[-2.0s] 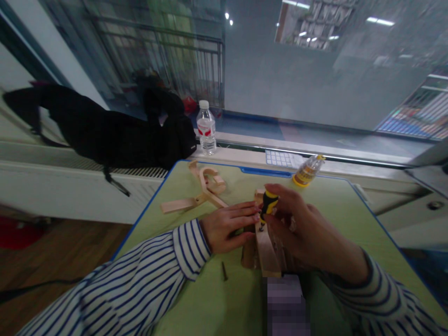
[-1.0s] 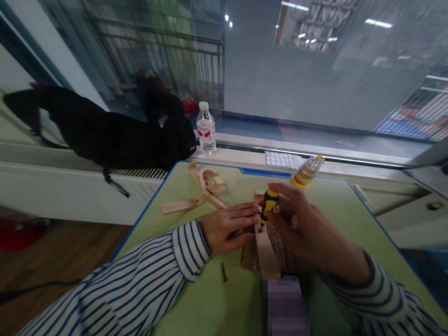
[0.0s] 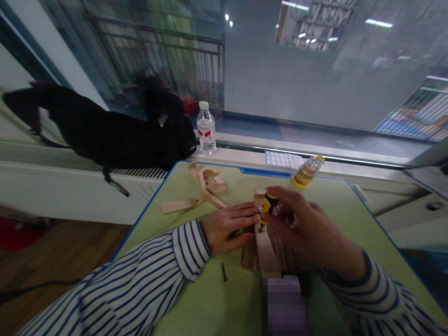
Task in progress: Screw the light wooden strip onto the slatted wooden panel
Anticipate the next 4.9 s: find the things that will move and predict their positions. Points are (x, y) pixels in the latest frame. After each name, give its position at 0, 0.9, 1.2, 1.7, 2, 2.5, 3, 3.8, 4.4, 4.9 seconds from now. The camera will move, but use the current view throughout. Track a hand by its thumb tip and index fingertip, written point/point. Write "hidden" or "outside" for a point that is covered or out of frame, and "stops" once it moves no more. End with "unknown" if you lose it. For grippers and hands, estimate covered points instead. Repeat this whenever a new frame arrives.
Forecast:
right hand: (268, 221)/(267, 192) (270, 218)/(270, 190) (274, 217)/(270, 190) (272, 210)/(268, 191) (270, 211)/(269, 192) (268, 211)/(269, 189) (271, 215)/(269, 190) (271, 216)/(269, 192) (271, 220)/(270, 195) (269, 216)/(265, 189)

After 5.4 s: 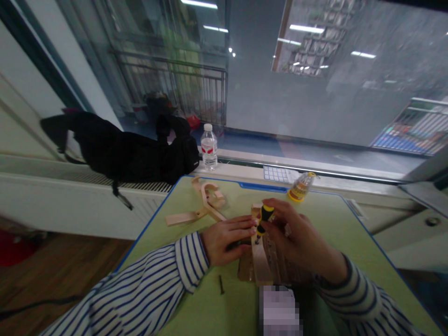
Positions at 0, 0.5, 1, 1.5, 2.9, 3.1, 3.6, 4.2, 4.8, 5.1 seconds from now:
left hand: (246, 248)/(260, 234) (251, 231)/(260, 222) (270, 229)/(263, 224) (268, 228)/(264, 229) (269, 229)/(262, 227) (268, 230)/(261, 229) (263, 227)/(267, 230) (265, 226)/(259, 230) stops
right hand: (267, 226)/(262, 205) (269, 225)/(262, 204) (273, 219)/(261, 213) (272, 216)/(264, 209) (270, 216)/(264, 205) (274, 219)/(262, 207) (265, 218)/(262, 209) (270, 222)/(259, 207) (264, 221)/(261, 211) (266, 224)/(258, 206)

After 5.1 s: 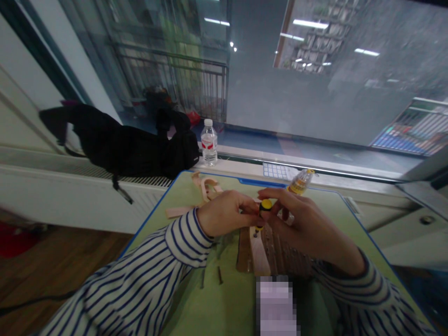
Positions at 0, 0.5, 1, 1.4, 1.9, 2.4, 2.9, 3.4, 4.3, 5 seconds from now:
left hand: (263, 222)/(261, 224) (262, 222)/(263, 225) (265, 226)/(259, 226) (264, 227)/(260, 226) (265, 230)/(257, 227) (260, 230)/(257, 233) (264, 232)/(257, 230) (259, 230)/(256, 235) (260, 231)/(267, 234) (263, 228)/(261, 227)

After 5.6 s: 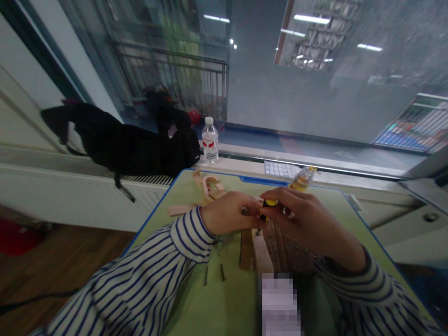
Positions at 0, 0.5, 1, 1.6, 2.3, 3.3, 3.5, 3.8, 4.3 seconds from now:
right hand: (266, 211)/(260, 203) (270, 212)/(258, 206) (267, 211)/(260, 202) (271, 211)/(259, 206) (263, 212)/(259, 203) (267, 211)/(264, 204) (266, 212)/(264, 205) (268, 214)/(261, 193) (266, 215)/(259, 205)

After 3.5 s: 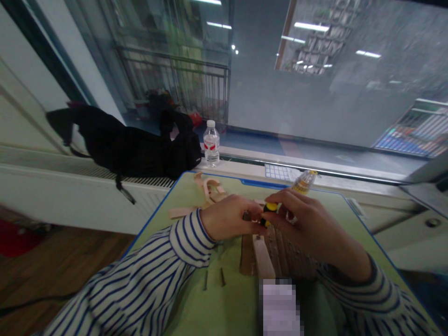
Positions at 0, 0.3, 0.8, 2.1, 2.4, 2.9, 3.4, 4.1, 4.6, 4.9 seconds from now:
right hand: (268, 216)/(266, 208) (269, 217)/(262, 196) (268, 219)/(261, 208) (270, 217)/(263, 207) (273, 218)/(259, 208) (268, 218)/(263, 209) (276, 220)/(260, 207) (269, 217)/(265, 209) (274, 217)/(262, 210) (269, 217)/(264, 210)

